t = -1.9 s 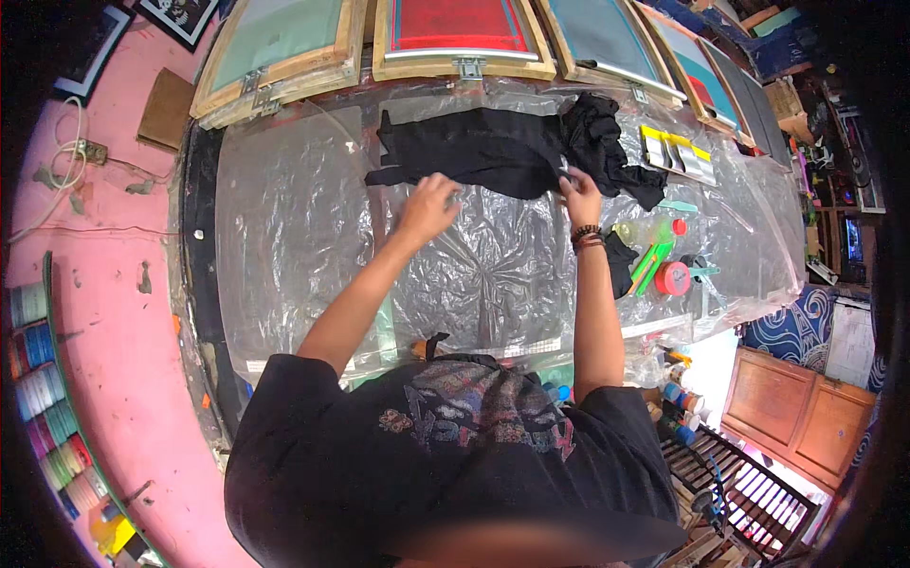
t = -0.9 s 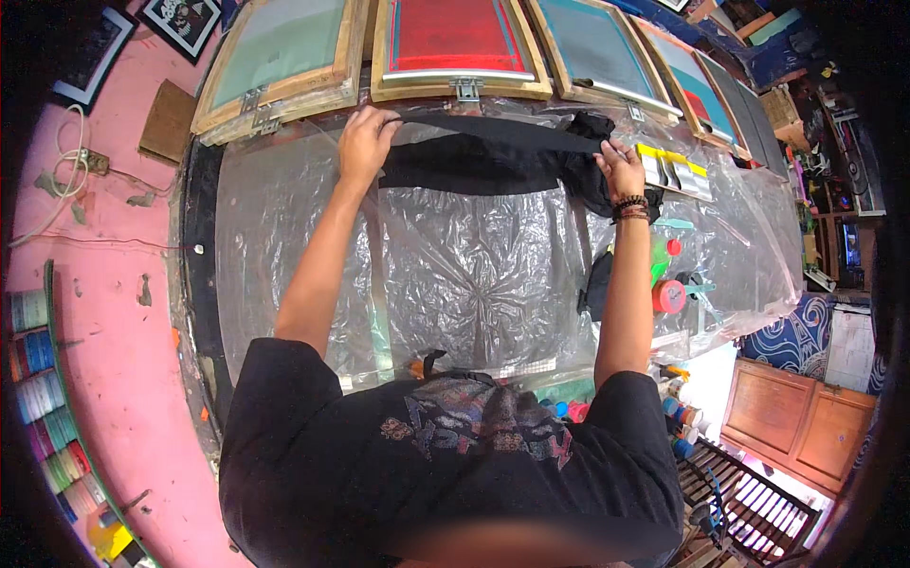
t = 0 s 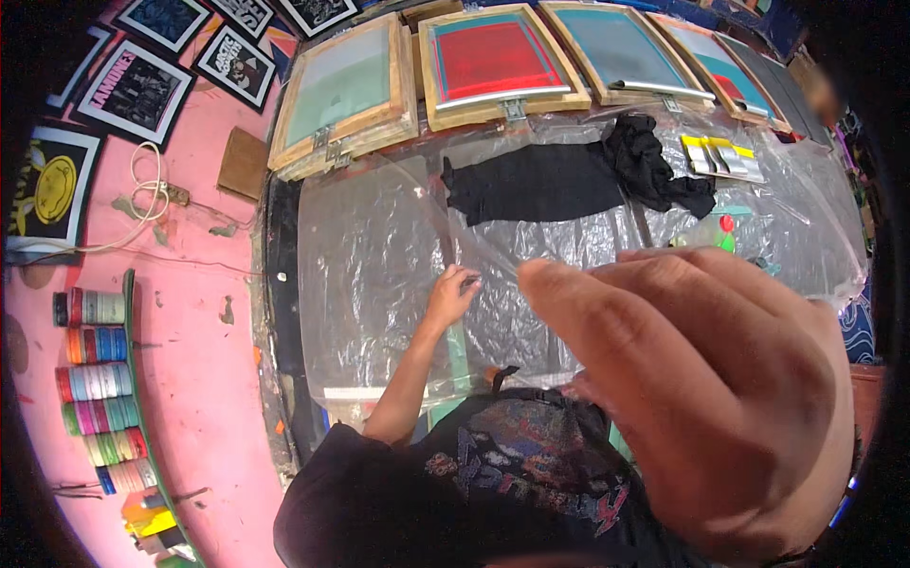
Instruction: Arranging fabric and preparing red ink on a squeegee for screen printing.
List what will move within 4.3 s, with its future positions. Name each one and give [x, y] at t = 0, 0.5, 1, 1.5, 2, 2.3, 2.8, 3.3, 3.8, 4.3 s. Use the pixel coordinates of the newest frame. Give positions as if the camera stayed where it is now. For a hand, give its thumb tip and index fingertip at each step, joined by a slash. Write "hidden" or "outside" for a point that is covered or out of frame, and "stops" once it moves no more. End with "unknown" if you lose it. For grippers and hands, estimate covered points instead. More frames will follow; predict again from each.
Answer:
wooden screen frame with red mesh: [495, 60] [495, 60] [495, 60] [495, 60] [495, 60] [495, 60] [489, 61] [487, 60] [492, 37] [527, 117]
aluminium squeegee with yellow blade: [503, 97] [503, 97] [503, 97] [503, 97] [503, 97] [503, 97] [503, 97] [503, 97] [509, 89] [567, 225]
left hand: [478, 285]/[477, 275] [490, 330]/[490, 315] [475, 349]/[472, 338] [473, 337]/[471, 326] [452, 286]/[449, 277] [440, 184]/[439, 183] [424, 119]/[427, 131] [424, 118]/[435, 133] [420, 93]/[429, 106] [431, 209]/[453, 211]
right hand: [624, 352]/[591, 281] [571, 541]/[532, 534] outside outside [642, 217]/[639, 194] [614, 146]/[620, 142] [584, 88]/[594, 96] [569, 86]/[590, 88] [591, 73]/[611, 70] [703, 201]/[722, 192]

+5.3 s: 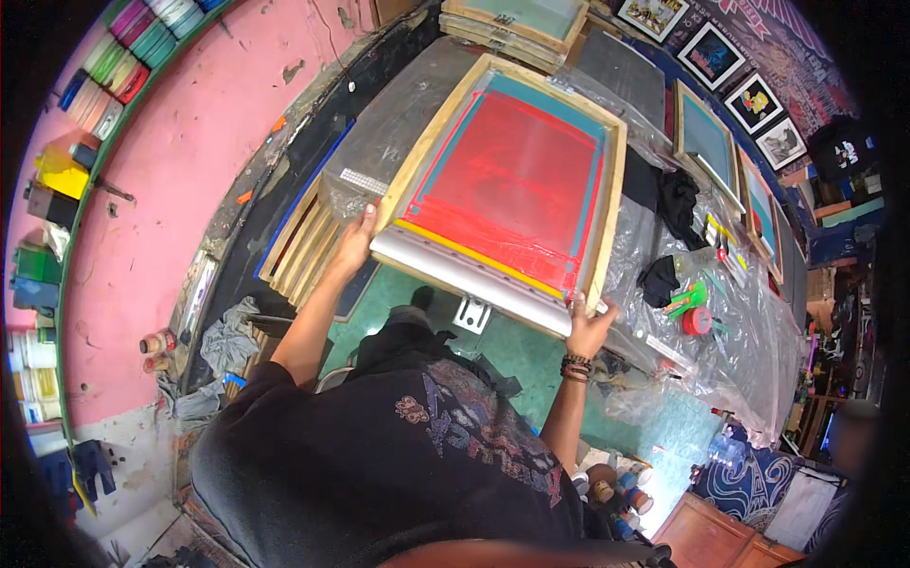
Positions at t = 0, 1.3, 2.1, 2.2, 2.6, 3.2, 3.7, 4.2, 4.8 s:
wooden screen frame with red mesh: [509, 185] [436, 126] [438, 135] [434, 139] [434, 139] [450, 133] stops
aluminium squeegee with yellow blade: [473, 277] [390, 188] [385, 193] [381, 194] [384, 195] stops
red ink jar with teal spatula: [695, 322] [695, 322] [695, 322] [695, 322] [695, 322] [695, 322] [695, 322] [693, 323] [677, 321]
round red jar lid: [700, 321] [700, 321] [700, 321] [700, 321] [700, 321] [700, 321] [700, 321] [696, 321] [678, 319]
left hand: [371, 205]/[370, 212] [327, 144]/[333, 161] [327, 152]/[332, 162] [325, 152]/[330, 164] [319, 161]/[321, 164] [325, 260]/[323, 266] [400, 304]/[393, 308] [406, 352]/[400, 343] [433, 341]/[426, 349]
right hand: [581, 294]/[605, 299] [489, 213]/[519, 224] [489, 226]/[506, 229] [487, 225]/[504, 229] [481, 228]/[502, 234] [560, 266]/[567, 265] [677, 325]/[703, 356] [681, 311]/[705, 344] [658, 316]/[701, 335]

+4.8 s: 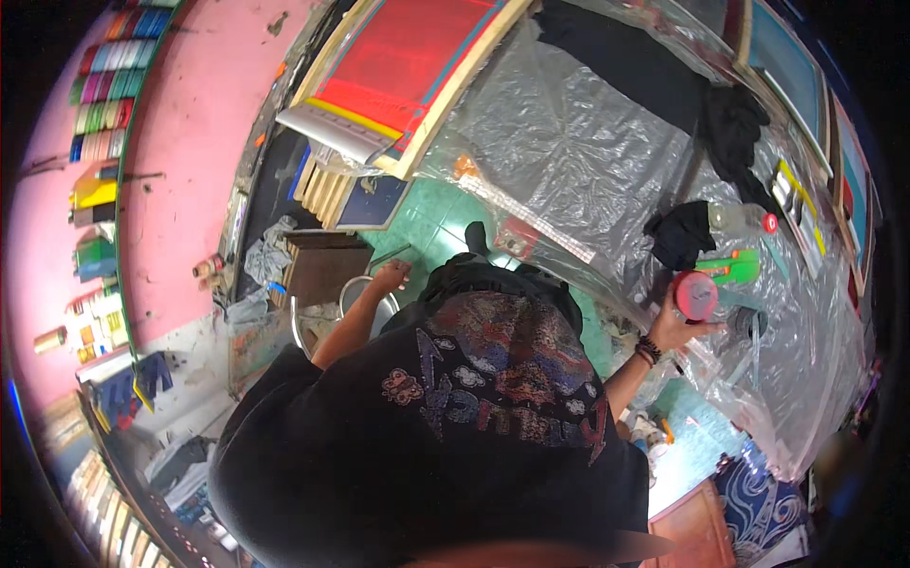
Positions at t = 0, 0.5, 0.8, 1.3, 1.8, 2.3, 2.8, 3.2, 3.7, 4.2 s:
red ink jar with teal spatula: [694, 298] [541, 148] [534, 140] stops
round red jar lid: [697, 295] [541, 142] [536, 136] [533, 132] [501, 115] [490, 145] [536, 215] [668, 288] [722, 318] [718, 316]
left hand: [410, 262]/[409, 269] [424, 213]/[417, 211] [509, 164]/[487, 135] [544, 156]/[515, 114] [511, 126]/[498, 110] [458, 111]/[534, 152] [538, 173]/[562, 212] [556, 206]/[560, 230] [544, 212]/[545, 223] [505, 192]/[480, 152]
right hand: [672, 282]/[726, 329] [526, 162]/[592, 135] [522, 159]/[585, 134] [522, 161]/[579, 131] [520, 165]/[577, 129] [507, 212]/[601, 157] [520, 245]/[594, 195] [643, 283]/[701, 304] [717, 308]/[745, 347] [638, 207]/[649, 189]

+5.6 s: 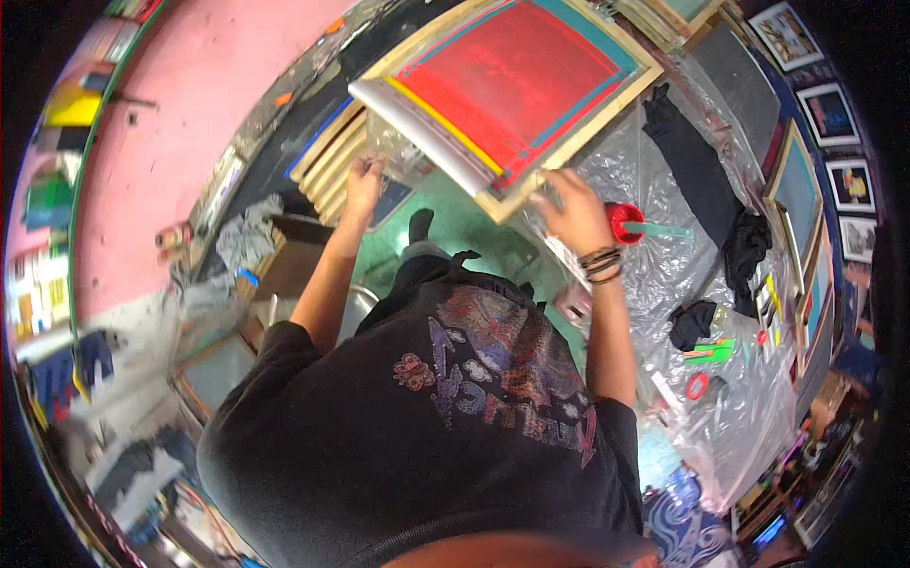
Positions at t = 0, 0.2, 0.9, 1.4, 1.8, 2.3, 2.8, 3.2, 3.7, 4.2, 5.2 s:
aluminium squeegee with yellow blade: [425, 133] [412, 120] [448, 124] [437, 133] [430, 129] [433, 126] [436, 129] [443, 123] [478, 107] [479, 114] [459, 124]
left hand: [381, 163]/[381, 160] [376, 140]/[380, 141] [417, 157]/[422, 168] [424, 161]/[419, 171] [422, 160]/[423, 167] [422, 163]/[427, 169] [426, 170]/[423, 184] [427, 169]/[421, 184] [425, 161]/[424, 177] stops
right hand: [543, 198]/[548, 173] [436, 174]/[446, 146] [449, 140]/[451, 115] [441, 145]/[437, 118] [441, 144]/[431, 113] [444, 145]/[437, 114] [441, 142]/[437, 115] [449, 140]/[442, 107] [481, 119]/[475, 92] [484, 127]/[479, 100] [458, 139]/[465, 120]

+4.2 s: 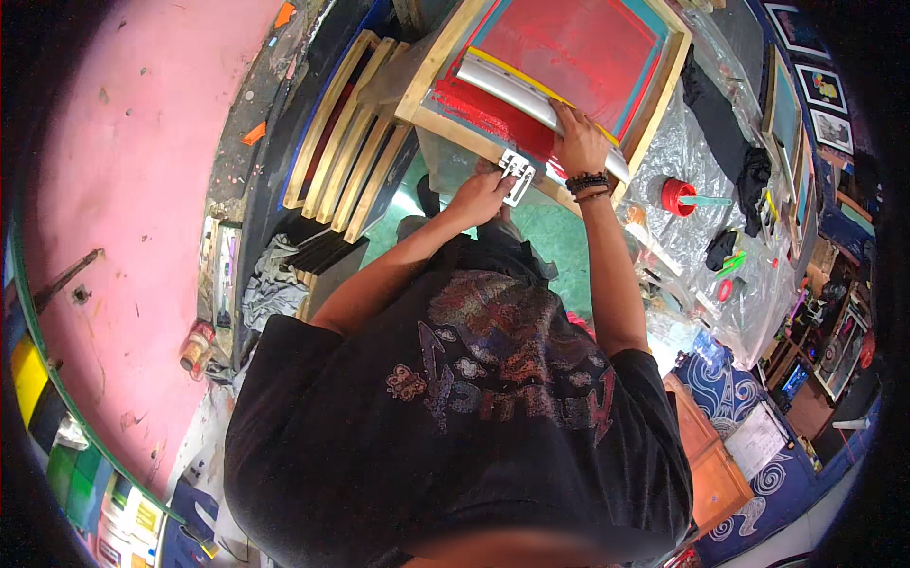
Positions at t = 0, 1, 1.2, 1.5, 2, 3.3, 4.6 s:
aluminium squeegee with yellow blade: [545, 108] [527, 125] [529, 122] [527, 117] [525, 114] [749, 238] [768, 313]
left hand: [514, 179]/[509, 193] [514, 175]/[507, 191] [516, 174]/[508, 188] [517, 172]/[508, 188] [516, 171]/[508, 186] [565, 232]/[540, 225] [657, 218]/[672, 182]
right hand: [564, 130]/[554, 100] [546, 151]/[545, 125] [550, 150]/[551, 120] [552, 150]/[555, 118] [555, 153]/[557, 123] [736, 248]/[754, 229] [767, 327]/[769, 311]

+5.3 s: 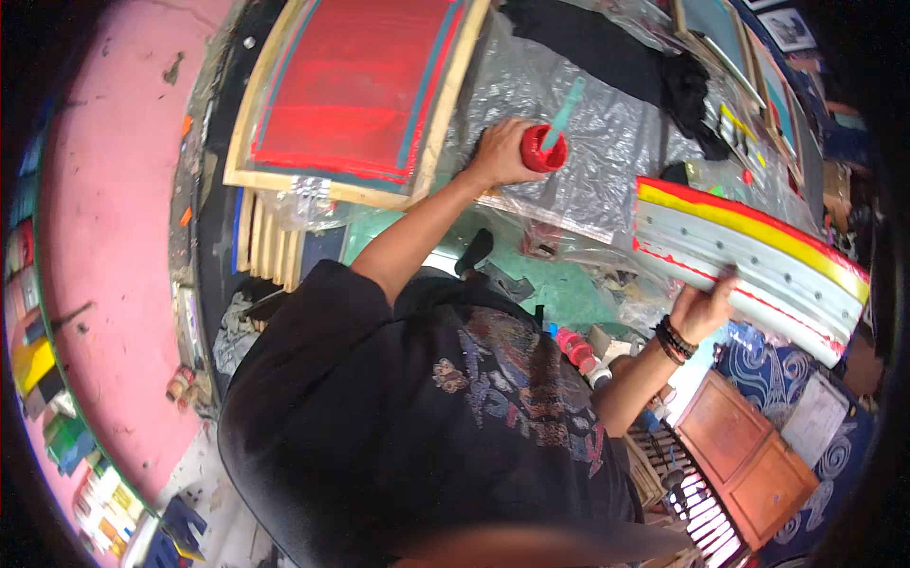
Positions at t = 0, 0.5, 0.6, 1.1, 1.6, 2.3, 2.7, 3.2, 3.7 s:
aluminium squeegee with yellow blade: [746, 263] [781, 287] [782, 285] [774, 283] [749, 247] [723, 189] [699, 175] [692, 137] [837, 187]
red ink jar with teal spatula: [543, 148] [597, 149] [600, 145] [588, 138] [593, 139] [575, 133] [467, 117] [337, 105] [476, 141]
left hand: [544, 176]/[537, 124] [600, 180]/[569, 109] [605, 177]/[571, 100] [604, 168]/[560, 90] [615, 169]/[567, 87] [622, 192]/[559, 62] [570, 204]/[462, 41] [457, 169]/[343, 56] [535, 184]/[477, 86]
right hand: [734, 281]/[747, 259] [730, 283]/[772, 269] [726, 280]/[777, 271] [698, 261]/[769, 260] [646, 225]/[711, 215] [650, 201]/[687, 186] [666, 205]/[702, 183] [669, 205]/[698, 172] [814, 236]/[853, 199]

